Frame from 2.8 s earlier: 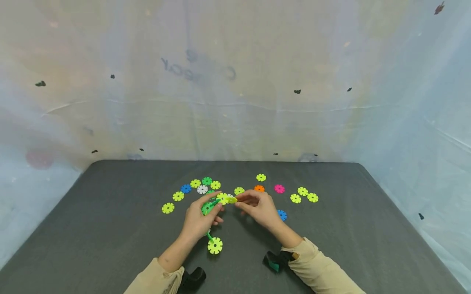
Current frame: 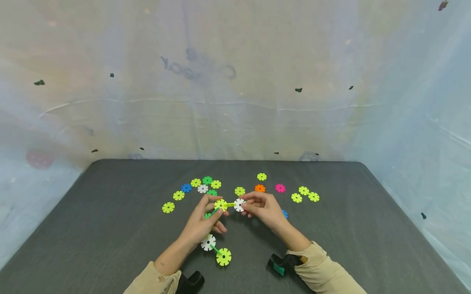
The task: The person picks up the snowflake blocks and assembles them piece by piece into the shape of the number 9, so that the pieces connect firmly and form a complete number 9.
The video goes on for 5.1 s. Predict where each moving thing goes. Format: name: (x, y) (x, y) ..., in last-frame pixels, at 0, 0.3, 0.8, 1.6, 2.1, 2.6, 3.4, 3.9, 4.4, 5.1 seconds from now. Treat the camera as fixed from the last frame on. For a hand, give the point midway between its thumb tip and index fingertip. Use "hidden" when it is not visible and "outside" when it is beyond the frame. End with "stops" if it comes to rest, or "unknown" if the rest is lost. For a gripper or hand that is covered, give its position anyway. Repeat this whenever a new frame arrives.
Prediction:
snowflake block chain: (208, 217) (210, 219) (210, 220) (211, 218) (211, 229) (211, 230) (211, 231) (211, 231) stops
white snowflake block: (240, 205) (240, 208) (241, 209) (240, 204) (234, 201) stops
yellow snowflake block: (240, 191) (240, 191) (240, 191) (240, 191) (240, 191) (240, 191) (242, 197) (242, 206) (242, 209) (244, 206)
right hand: (238, 203) (239, 206) (239, 207) (237, 202) (238, 195) (238, 191) (239, 199) (238, 204) (237, 206) (238, 208)

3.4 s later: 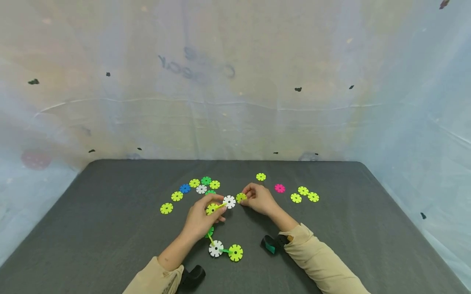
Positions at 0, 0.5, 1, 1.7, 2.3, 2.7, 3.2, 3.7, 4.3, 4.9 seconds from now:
yellow snowflake block: (241, 198) (242, 207) (242, 210) (243, 207) (242, 206) (242, 207) (244, 206) (244, 208) (237, 204) (237, 203)
right hand: (238, 199) (237, 205) (236, 207) (237, 209) (239, 210) (239, 210) (239, 209) (242, 210) (264, 212) (275, 217)

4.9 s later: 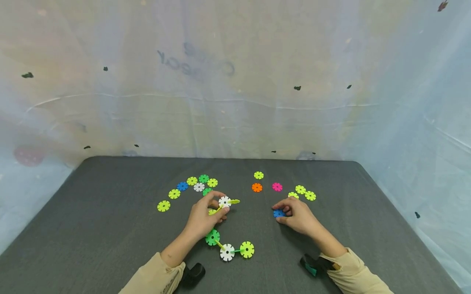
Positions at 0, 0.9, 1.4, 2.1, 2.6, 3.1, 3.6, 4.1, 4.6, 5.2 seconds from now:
snowflake block chain: (213, 238) (212, 238) (213, 238) (213, 239) (214, 240) (215, 243) (214, 246) (223, 247) stops
white snowflake block: (224, 203) (225, 203) (227, 203) (228, 204) (229, 205) (226, 207) (222, 208) (217, 208) stops
yellow snowflake block: (235, 202) (235, 202) (237, 203) (238, 204) (239, 205) (236, 206) (232, 205) (227, 202) (229, 204) (225, 206)
blue snowflake block: (278, 214) (263, 202) (250, 202) (247, 205) (247, 205) (245, 204) (241, 203) (235, 198) (236, 199) (232, 201)
orange snowflake block: (257, 187) (257, 187) (257, 187) (257, 187) (257, 187) (257, 187) (257, 187) (257, 188) (258, 193) (252, 196)
right hand: (273, 215) (257, 202) (244, 200) (242, 202) (242, 203) (243, 201) (252, 190) (256, 188) (256, 193) (251, 197)

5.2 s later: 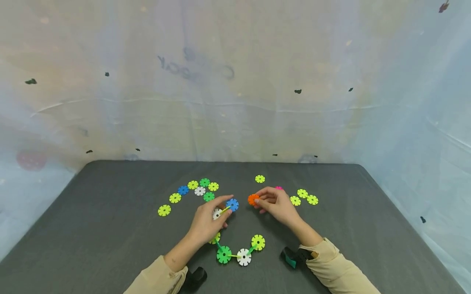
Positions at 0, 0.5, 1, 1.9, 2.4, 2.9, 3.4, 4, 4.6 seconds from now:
snowflake block chain: (224, 255) (224, 255) (224, 256) (231, 260) (232, 259) stops
orange snowflake block: (253, 200) (245, 205) (242, 206) (243, 207) (239, 206) stops
pink snowflake block: (279, 188) (279, 188) (279, 188) (279, 188) (279, 188) (279, 188) (278, 192) (276, 197) (263, 200)
right hand: (252, 201) (244, 206) (240, 209) (241, 209) (261, 197) (272, 192) (274, 192) (273, 197) (259, 199)

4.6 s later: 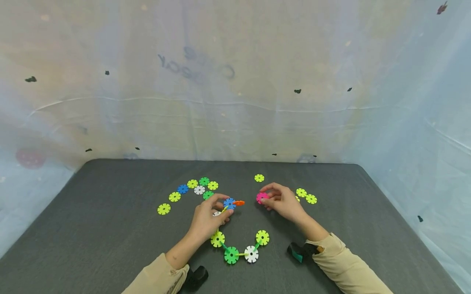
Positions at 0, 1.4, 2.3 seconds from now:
white snowflake block: (216, 214) (218, 215) (218, 227)
pink snowflake block: (262, 198) (250, 206) (241, 202)
right hand: (258, 197) (246, 204) (251, 201)

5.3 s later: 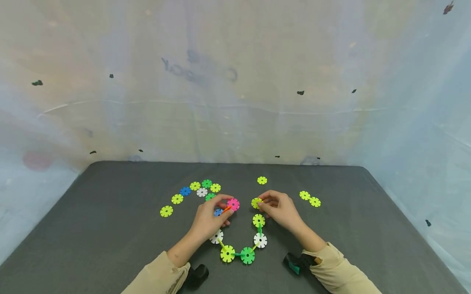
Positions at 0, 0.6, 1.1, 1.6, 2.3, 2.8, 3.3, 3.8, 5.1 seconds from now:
yellow snowflake block: (257, 203) (246, 204) (244, 205) (245, 206) (242, 204) stops
yellow snowflake block: (262, 180) (262, 180) (262, 180) (262, 180) (262, 180) (261, 179) (260, 183) (261, 185) (251, 204)
right hand: (255, 204) (245, 207) (243, 208) (243, 210) (256, 186) (261, 181) (260, 184) (261, 188) (248, 202)

